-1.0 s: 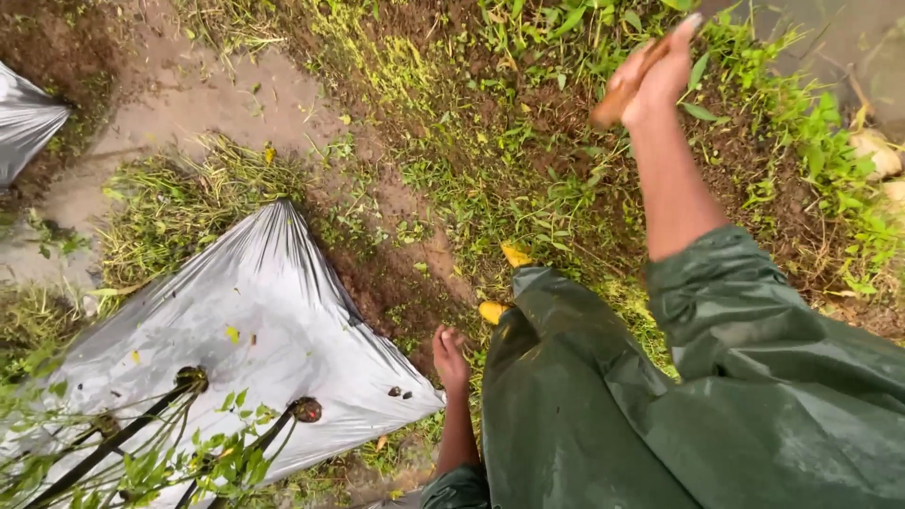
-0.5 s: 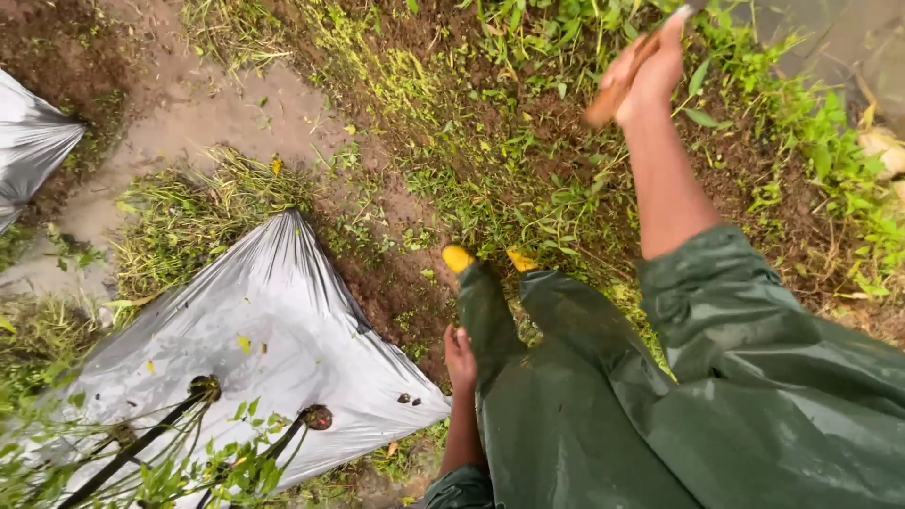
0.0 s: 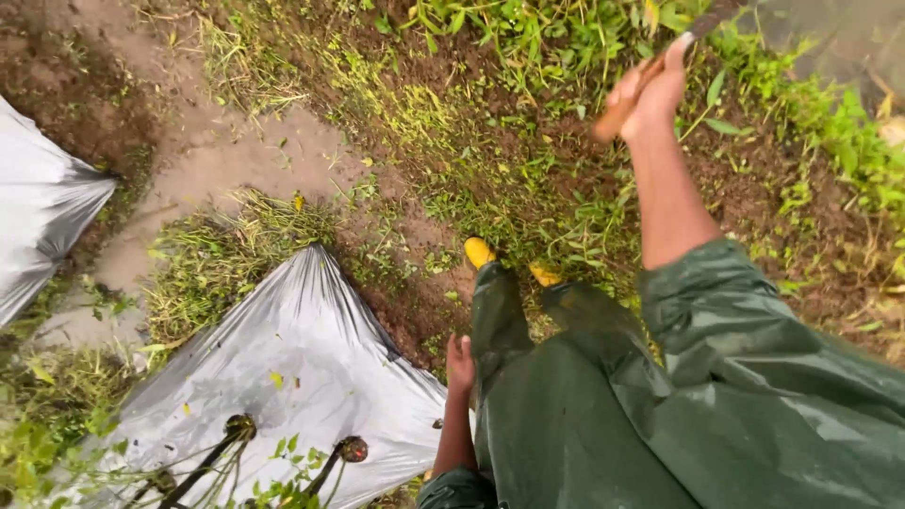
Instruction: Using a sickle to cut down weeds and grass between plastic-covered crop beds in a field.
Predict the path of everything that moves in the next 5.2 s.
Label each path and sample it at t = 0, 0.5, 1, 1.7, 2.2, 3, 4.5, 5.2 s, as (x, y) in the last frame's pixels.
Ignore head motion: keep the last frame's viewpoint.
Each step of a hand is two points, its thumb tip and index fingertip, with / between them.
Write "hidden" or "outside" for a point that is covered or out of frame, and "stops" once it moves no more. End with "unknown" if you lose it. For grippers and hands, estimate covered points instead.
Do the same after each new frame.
sickle with wooden handle: (684, 42) (668, 58) (541, 159) (609, 108) (634, 77) (536, 111) (678, 210) (765, 263)
left hand: (464, 338)/(453, 332) (451, 337)/(439, 336) (450, 348)/(439, 350) (450, 348)/(441, 350) (444, 348)/(437, 346) (443, 342)/(435, 345) (457, 327)/(442, 324) (473, 336)/(458, 331)
right hand: (663, 60)/(631, 69) (636, 74)/(617, 81) (536, 191)/(533, 206) (595, 121)/(566, 142) (624, 87)/(593, 100) (534, 121)/(521, 153) (661, 220)/(634, 237) (734, 290)/(752, 293)

